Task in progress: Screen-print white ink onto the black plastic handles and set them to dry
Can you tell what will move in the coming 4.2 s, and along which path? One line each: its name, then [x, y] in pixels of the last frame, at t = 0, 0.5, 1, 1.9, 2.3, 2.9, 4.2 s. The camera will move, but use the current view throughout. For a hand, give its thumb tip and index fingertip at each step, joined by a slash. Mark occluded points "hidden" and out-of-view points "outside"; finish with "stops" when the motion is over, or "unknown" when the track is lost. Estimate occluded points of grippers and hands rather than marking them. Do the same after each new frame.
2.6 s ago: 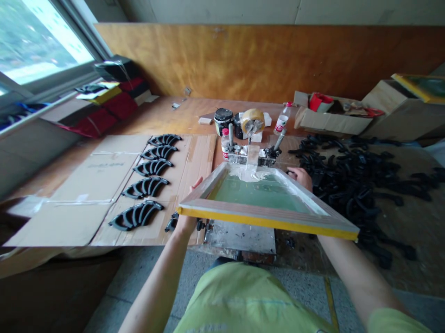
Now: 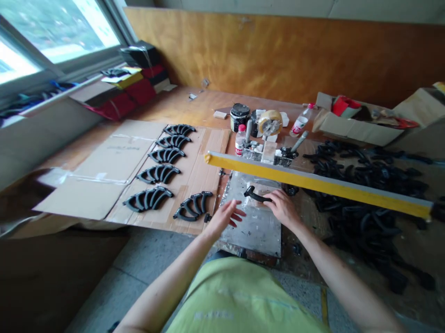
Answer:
nested bunch of black handles: [193, 206] [177, 205] [179, 206] [183, 202] [183, 199] [188, 192] [206, 131]
black plastic handle: [257, 195] [167, 229] [164, 221] [162, 212] [160, 204] [163, 195] hidden
left hand: [235, 196]/[240, 200] [172, 223]/[185, 230] [179, 222]/[184, 232] [188, 213]/[186, 211] [192, 212]/[186, 205] [197, 203]/[193, 199] [213, 151]/[208, 144]
right hand: [263, 204]/[260, 202] [201, 209]/[201, 205] [197, 210]/[200, 203] [199, 210]/[202, 206] [199, 210]/[200, 203] [197, 202]/[197, 197] unknown

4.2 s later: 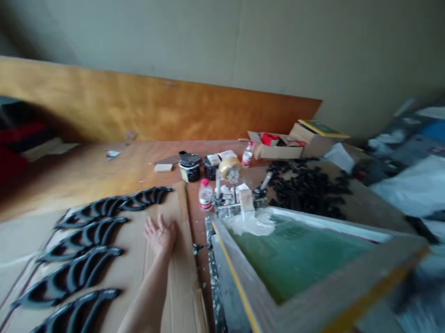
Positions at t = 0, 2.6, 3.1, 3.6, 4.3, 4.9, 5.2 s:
screen-printing frame with green mesh: [299, 254] [299, 254] [299, 254] [300, 276] [263, 278] [264, 279] [275, 284]
small wooden squeegee: [246, 200] [246, 200] [246, 200] [246, 200] [255, 241] [268, 264] [252, 214]
black plastic handle: hidden [330, 227] [255, 253] hidden hidden hidden hidden

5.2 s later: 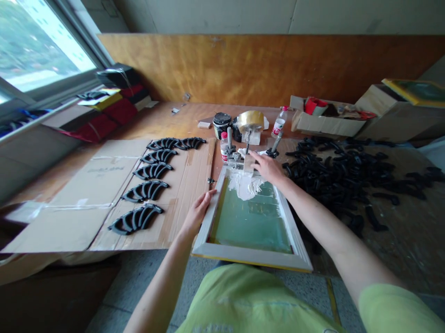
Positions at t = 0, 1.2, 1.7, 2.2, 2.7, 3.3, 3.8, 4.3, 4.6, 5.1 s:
screen-printing frame with green mesh: [250, 215] [241, 175] [256, 170] [252, 206] [247, 213] [248, 215] [259, 186] [265, 175] stops
small wooden squeegee: [249, 162] [251, 156] [251, 156] [251, 156] [247, 183] [249, 202] [251, 155] stops
black plastic handle: hidden [306, 198] [249, 199] hidden hidden hidden hidden [232, 209] [188, 206] [199, 208]
black plastic handle: hidden hidden hidden hidden hidden hidden hidden hidden [292, 188] [251, 194]
left hand: [211, 195]/[216, 193] [204, 206]/[200, 211] [201, 172]/[208, 177] [206, 185]/[215, 190] [219, 207]/[217, 200] [219, 206]/[217, 200] [201, 171]/[214, 171] [227, 206]/[234, 215] [190, 205]/[195, 219] [200, 180]/[204, 187]
right hand: [255, 163]/[252, 152] [302, 202]/[303, 198] [255, 202]/[249, 197] [279, 183]/[274, 179] [250, 187]/[248, 188] [252, 202]/[245, 202] [278, 169]/[278, 166] [250, 209]/[247, 206] [292, 189]/[299, 187] [260, 198]/[255, 195]

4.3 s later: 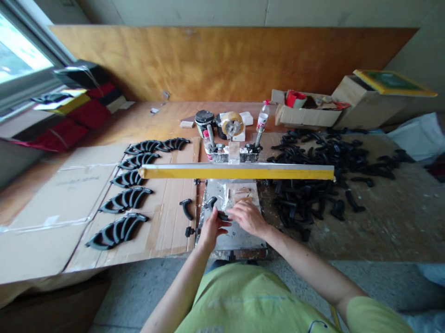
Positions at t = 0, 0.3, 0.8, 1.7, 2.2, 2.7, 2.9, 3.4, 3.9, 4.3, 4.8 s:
screen-printing frame with green mesh: [236, 171] [236, 171] [236, 171] [234, 211] [234, 214] [234, 206] [240, 172] [237, 172] [237, 172] [240, 172] [234, 208]
small wooden squeegee: [234, 152] [234, 152] [234, 152] [233, 175] [231, 194] [232, 154] stops
black plastic handle: [216, 209] [172, 211] [178, 213] stops
black plastic handle: hidden [279, 181] [239, 191] hidden hidden hidden [240, 194] [202, 214] [169, 216] [167, 216] [163, 218]
black plastic handle: hidden hidden hidden hidden hidden hidden hidden hidden [275, 187] [236, 193] hidden
left hand: [213, 207]/[222, 215] [176, 209]/[183, 223] [181, 183]/[188, 189] [206, 209]/[204, 202] [205, 209]/[204, 203] [181, 187]/[197, 185] [180, 165]/[194, 163] [201, 213]/[209, 220] [178, 215]/[177, 227] [178, 165]/[193, 173] [188, 193]/[200, 191]
right hand: [237, 207]/[234, 204] [279, 182]/[284, 179] [247, 195]/[242, 192] [235, 179]/[233, 179] [240, 195]/[234, 197] [254, 156]/[254, 150] [252, 183]/[253, 180] [250, 203]/[245, 204] [278, 191]/[276, 185] [243, 196]/[238, 193] [263, 178]/[263, 178]

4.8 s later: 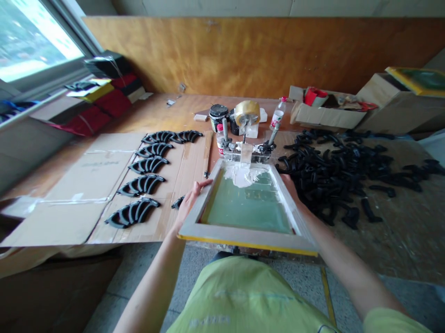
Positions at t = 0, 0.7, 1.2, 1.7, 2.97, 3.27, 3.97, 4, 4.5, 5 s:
screen-printing frame with green mesh: [247, 202] [242, 206] [243, 207] [259, 161] [258, 166] [247, 196] [244, 205] [243, 205] [244, 207] [263, 161]
small wooden squeegee: [246, 153] [243, 194] [242, 174] [245, 148] [245, 148] [245, 148] [243, 194] [243, 194] [247, 175] [247, 146]
left hand: [201, 183]/[212, 183] [214, 204]/[213, 198] [213, 202]/[210, 195] [195, 160]/[207, 157] [194, 166]/[202, 169] [198, 180]/[208, 179] [214, 204]/[212, 197] [214, 204]/[212, 197] [213, 202]/[211, 196] [196, 158]/[204, 155]
right hand: [275, 176]/[274, 176] [251, 193]/[248, 196] [244, 180]/[239, 173] [264, 183]/[262, 178] [246, 195]/[243, 192] unknown

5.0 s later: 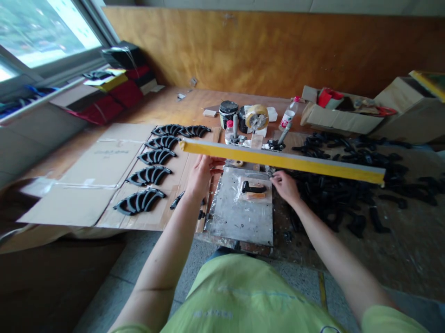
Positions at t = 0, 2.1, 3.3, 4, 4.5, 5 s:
screen-printing frame with green mesh: [273, 160] [284, 170] [284, 170] [284, 170] [250, 202] [249, 206]
small wooden squeegee: [257, 142] [257, 142] [257, 142] [257, 142] [257, 142] [256, 165]
black plastic handle: hidden [196, 189] [198, 138] [204, 143] stops
black plastic handle: hidden [188, 192] [193, 138] [198, 142] stops
black plastic handle: hidden [174, 194] [186, 138] [192, 143] stops
black plastic handle: hidden [171, 200] [181, 140] [186, 143] stops
black plastic handle: [254, 189] [171, 211] [176, 142] [181, 145] stops
left hand: [207, 153]/[214, 150] [180, 210]/[185, 219] [183, 152]/[188, 153] [197, 156]/[204, 154] [209, 180]/[218, 180] [220, 200]/[218, 193]
right hand: [274, 177]/[274, 173] [186, 215]/[182, 204] [186, 153]/[185, 144] [250, 196]/[249, 188] [285, 180]/[281, 172] [255, 170]/[255, 168]

